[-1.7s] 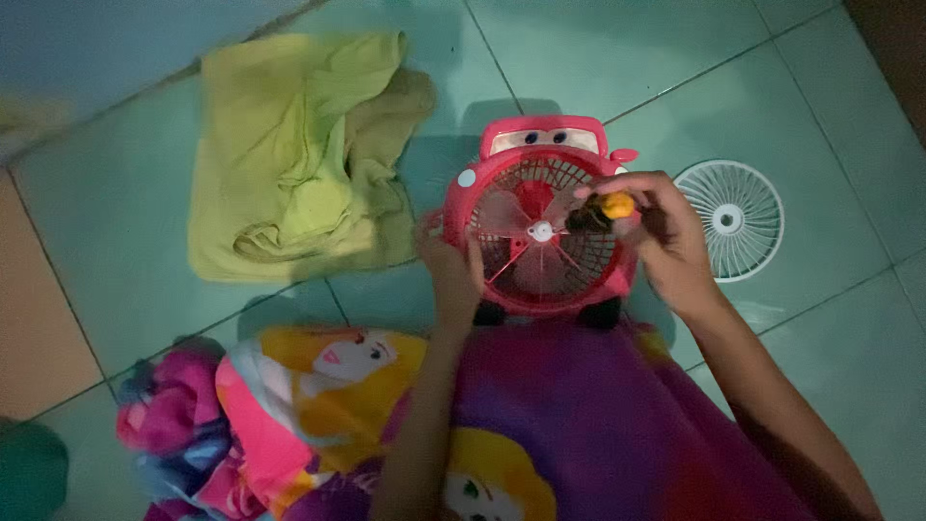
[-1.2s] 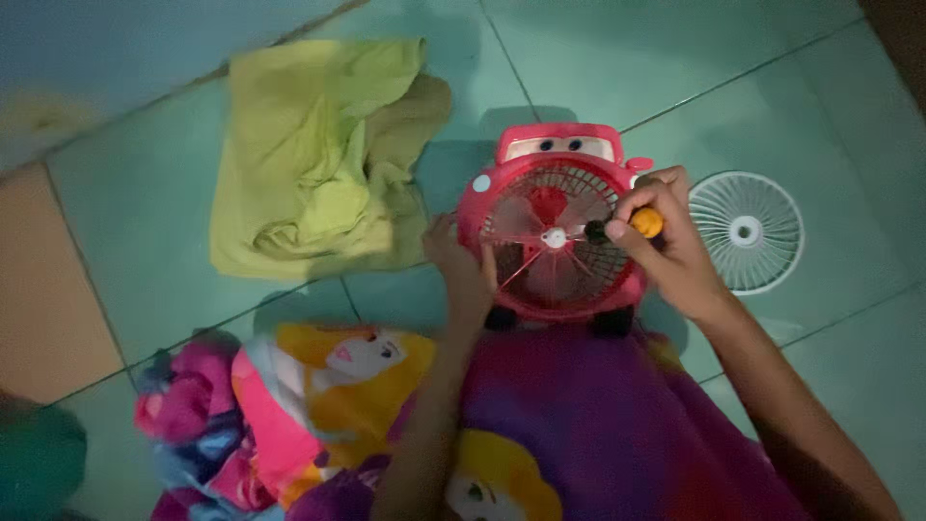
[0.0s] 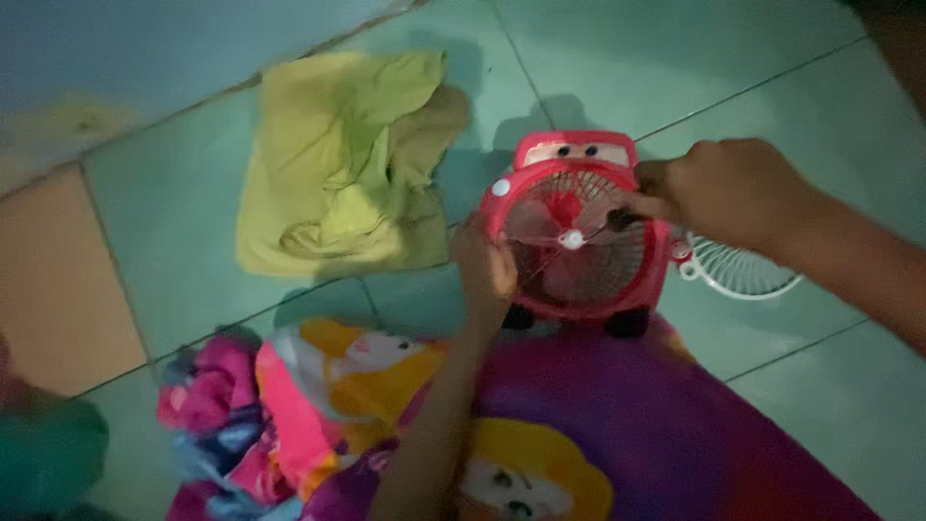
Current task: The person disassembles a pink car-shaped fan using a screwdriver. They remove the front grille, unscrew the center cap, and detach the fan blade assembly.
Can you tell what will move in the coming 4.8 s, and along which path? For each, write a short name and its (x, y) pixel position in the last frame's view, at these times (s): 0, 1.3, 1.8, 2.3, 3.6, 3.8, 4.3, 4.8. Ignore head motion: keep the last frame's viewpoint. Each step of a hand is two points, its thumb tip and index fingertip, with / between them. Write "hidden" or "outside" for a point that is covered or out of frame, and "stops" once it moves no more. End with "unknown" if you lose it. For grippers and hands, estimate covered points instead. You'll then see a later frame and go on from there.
left hand: (502, 230)/(485, 209) (505, 234)/(488, 219) (511, 239)/(495, 219) (572, 261)/(556, 222) (576, 260)/(568, 224) (575, 261)/(571, 223) (574, 262)/(578, 220) (573, 260)/(584, 226)
right hand: (630, 212)/(649, 185) (619, 228)/(630, 176) (611, 201)/(643, 186) (627, 214)/(645, 178) (629, 207)/(659, 179) (625, 219)/(644, 175) (639, 197)/(657, 171) (624, 194)/(655, 170)

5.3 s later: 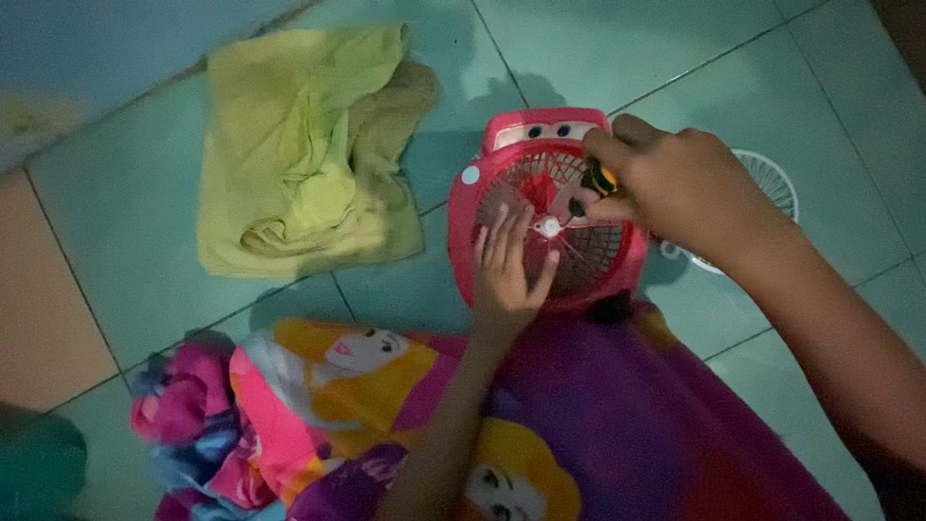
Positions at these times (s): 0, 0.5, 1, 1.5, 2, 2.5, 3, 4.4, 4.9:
black and yellow screwdriver: (595, 185) (605, 199) (604, 206) (605, 204) (607, 193) (608, 196) (607, 203) (608, 196) (603, 205)
left hand: (554, 252)/(525, 206) (486, 230)/(444, 205) (506, 243)/(495, 204) (542, 250)/(550, 213) (535, 259)/(541, 222) (500, 241)/(451, 207) (508, 241)/(488, 203) (484, 233)/(437, 209) (477, 224)/(450, 196)
right hand: (582, 216)/(599, 148) (600, 193)/(642, 173) (602, 199)/(649, 194) (609, 194)/(656, 165) (597, 192)/(641, 160) (591, 202)/(622, 157) (601, 233)/(618, 165) (595, 211)/(616, 161) (589, 223)/(605, 166)

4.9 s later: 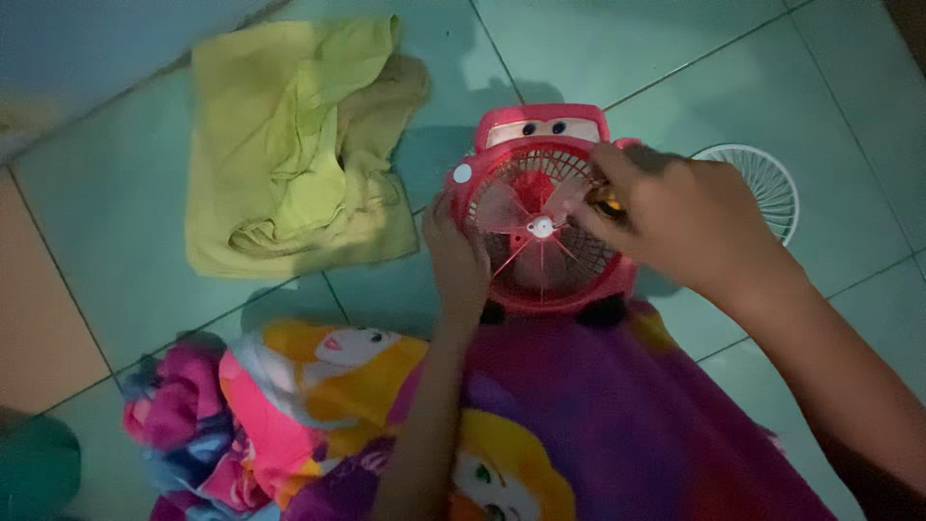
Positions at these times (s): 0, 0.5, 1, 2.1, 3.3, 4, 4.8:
right hand: (585, 218)/(602, 160) (600, 210)/(639, 181) (590, 199)/(639, 184) (583, 210)/(611, 153) (578, 235)/(588, 163) (598, 235)/(599, 165) (613, 187)/(643, 187)

